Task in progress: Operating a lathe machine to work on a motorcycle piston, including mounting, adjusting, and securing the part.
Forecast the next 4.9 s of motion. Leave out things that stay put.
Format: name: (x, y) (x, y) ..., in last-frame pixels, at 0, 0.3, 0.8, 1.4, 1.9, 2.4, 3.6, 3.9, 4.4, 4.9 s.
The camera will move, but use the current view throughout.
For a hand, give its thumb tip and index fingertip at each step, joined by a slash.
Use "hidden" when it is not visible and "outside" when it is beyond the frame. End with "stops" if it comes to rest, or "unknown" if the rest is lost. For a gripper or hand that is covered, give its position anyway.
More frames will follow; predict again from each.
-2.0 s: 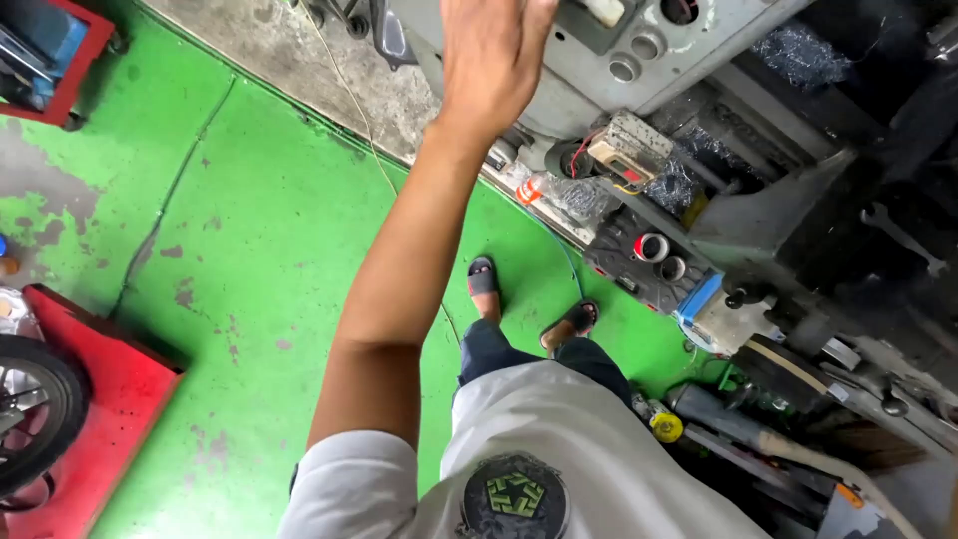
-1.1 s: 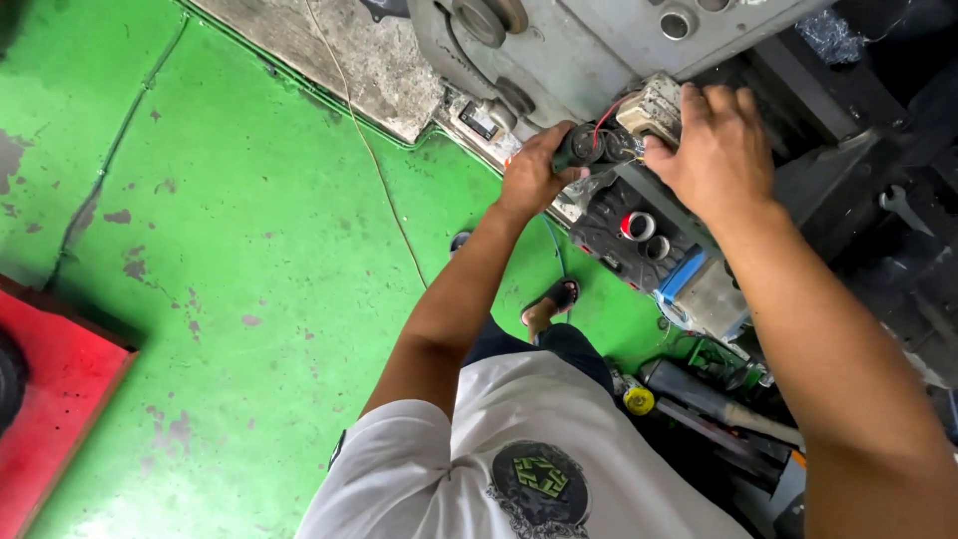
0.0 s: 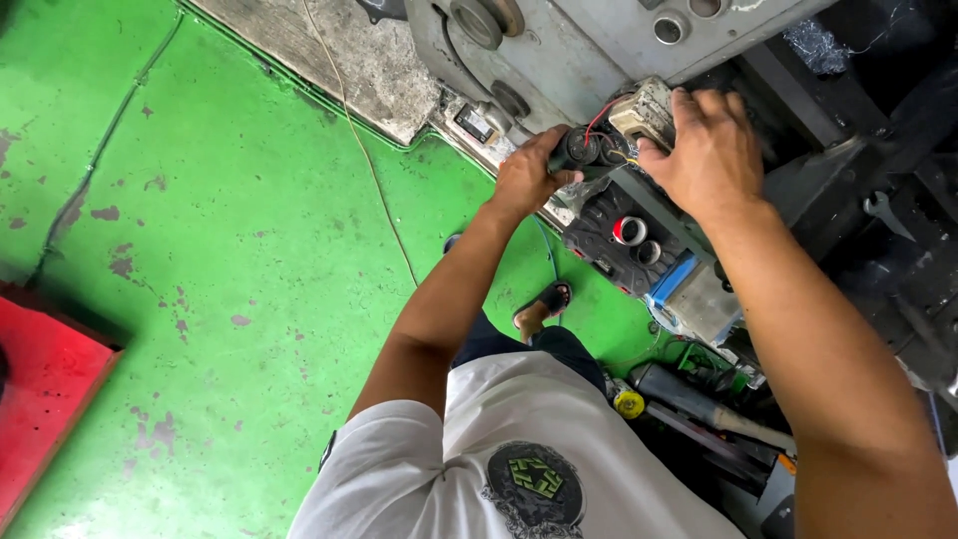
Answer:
silver-rimmed handwheel with crank handle: hidden hidden hidden hidden hidden hidden (778, 354) (750, 343) stops
left hand: (580, 177)/(569, 133) (578, 179)/(568, 133) (577, 183)/(566, 139) (577, 185)/(565, 142) (575, 185)/(563, 143) (575, 183)/(566, 137) (537, 262)/(521, 274) (676, 332)/(661, 349) (844, 399)/(790, 344) (819, 399)/(789, 339)
right hand: (645, 143)/(681, 92) (643, 145)/(680, 92) (642, 139)/(677, 99) (613, 131)/(598, 132) (609, 140)/(592, 133) (632, 113)/(595, 91) (786, 386)/(804, 367) (752, 359)/(761, 338) (750, 362)/(748, 350) (745, 356)/(752, 339)

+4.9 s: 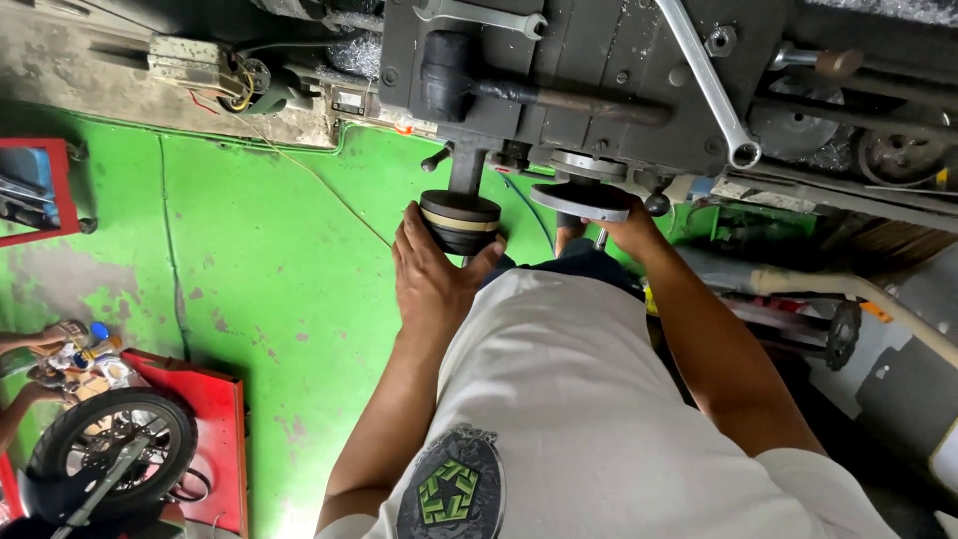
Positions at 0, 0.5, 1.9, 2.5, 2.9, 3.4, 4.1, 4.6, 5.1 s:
left hand: (505, 250)/(411, 204) (505, 250)/(413, 202) (465, 232)/(435, 191) (471, 239)/(404, 202) (461, 231)/(438, 198) (393, 197)/(425, 194) (433, 228)/(429, 191) (455, 242)/(404, 179) (436, 237)/(433, 197)
right hand: (581, 215)/(588, 191) (584, 216)/(589, 194) (578, 214)/(587, 195) (583, 215)/(592, 193) (581, 217)/(589, 195) (584, 216)/(587, 196) (582, 207)/(570, 203) stops

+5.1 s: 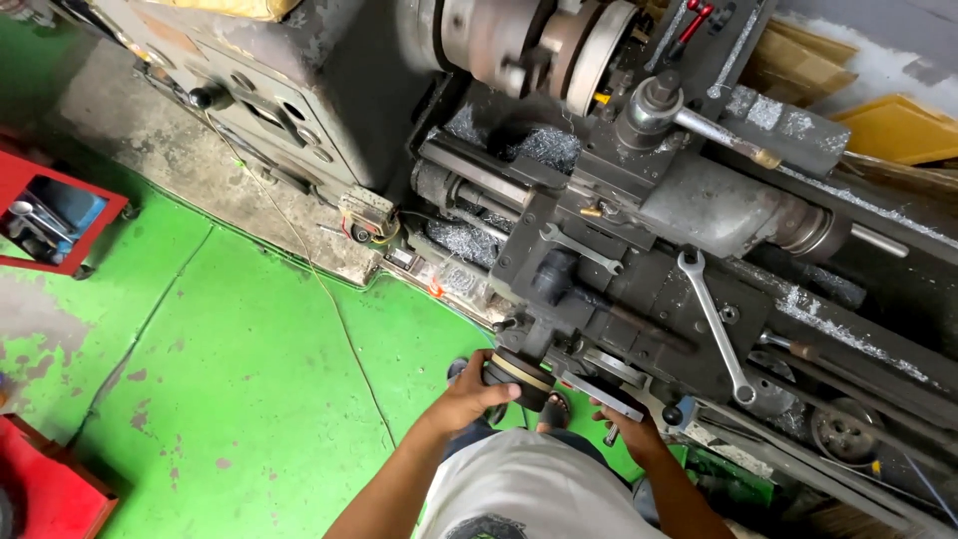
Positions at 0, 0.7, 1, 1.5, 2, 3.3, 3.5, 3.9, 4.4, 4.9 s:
left hand: (515, 389)/(502, 357) (523, 388)/(491, 356) (505, 373)/(499, 352) (522, 392)/(492, 351) (550, 410)/(491, 346) (532, 399)/(500, 351) (543, 405)/(490, 350) stops

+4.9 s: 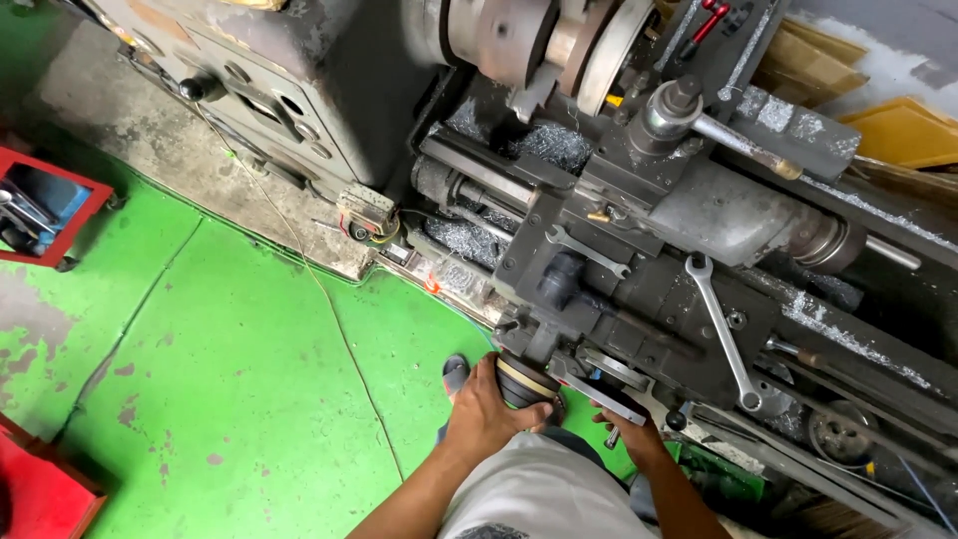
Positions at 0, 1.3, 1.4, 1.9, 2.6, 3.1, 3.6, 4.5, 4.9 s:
left hand: (547, 408)/(496, 355) (548, 405)/(502, 354) (549, 407)/(505, 356) (549, 408)/(500, 352) (546, 406)/(508, 360) (546, 406)/(503, 357) (547, 405)/(503, 357) (532, 393)/(509, 359) (517, 388)/(517, 364)

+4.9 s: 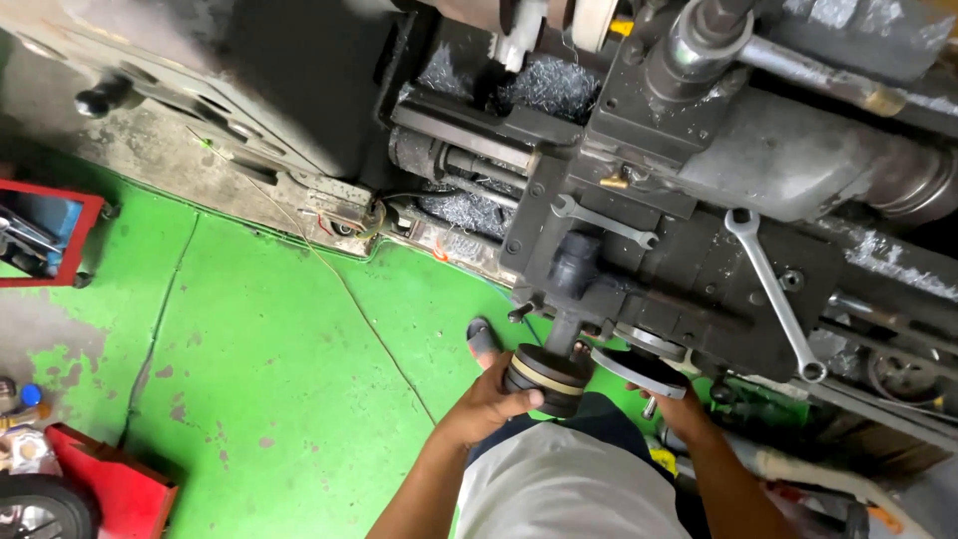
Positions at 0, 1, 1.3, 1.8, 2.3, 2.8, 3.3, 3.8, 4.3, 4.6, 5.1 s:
left hand: (539, 395)/(537, 357) (539, 392)/(538, 357) (539, 394)/(538, 358) (568, 406)/(523, 350) (562, 405)/(525, 353) (565, 407)/(522, 354) (514, 378)/(552, 362) (569, 421)/(523, 357) (676, 432)/(611, 381) (678, 400)/(611, 351) (667, 391)/(605, 351)
right hand: (639, 370)/(631, 366) (639, 372)/(626, 369) (638, 373)/(627, 370) (636, 371)/(627, 369) (639, 372)/(626, 380) (640, 371)/(628, 375) (636, 381)/(638, 374) (632, 388)/(640, 382) (629, 379)/(635, 370) (626, 373)/(628, 365) (616, 379)/(618, 378)

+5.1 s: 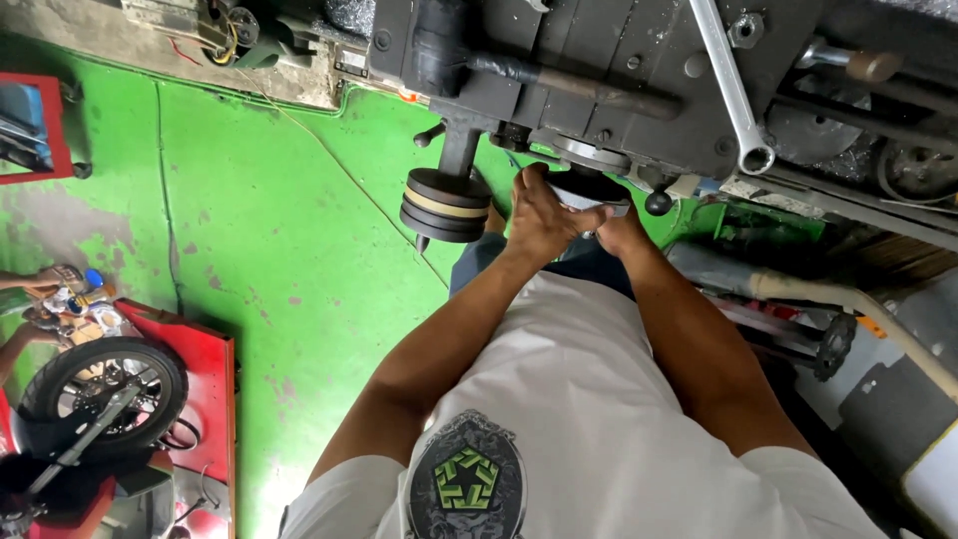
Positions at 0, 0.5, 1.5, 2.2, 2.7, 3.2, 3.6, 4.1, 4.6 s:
black round handwheel with tan stripe: (445, 205) (445, 205) (445, 205) (464, 208) (450, 212) (443, 199) (454, 204) stops
left hand: (606, 208)/(542, 171) (614, 210)/(547, 170) (615, 217)/(548, 171) (492, 241)/(400, 176) (377, 172)/(382, 168) (446, 222)/(403, 153) (476, 235)/(394, 155) stops
right hand: (577, 206)/(580, 205) (616, 221)/(626, 227) (631, 189)/(621, 209) (629, 199)/(627, 203) (625, 201)/(618, 204) (623, 201)/(623, 204) stops

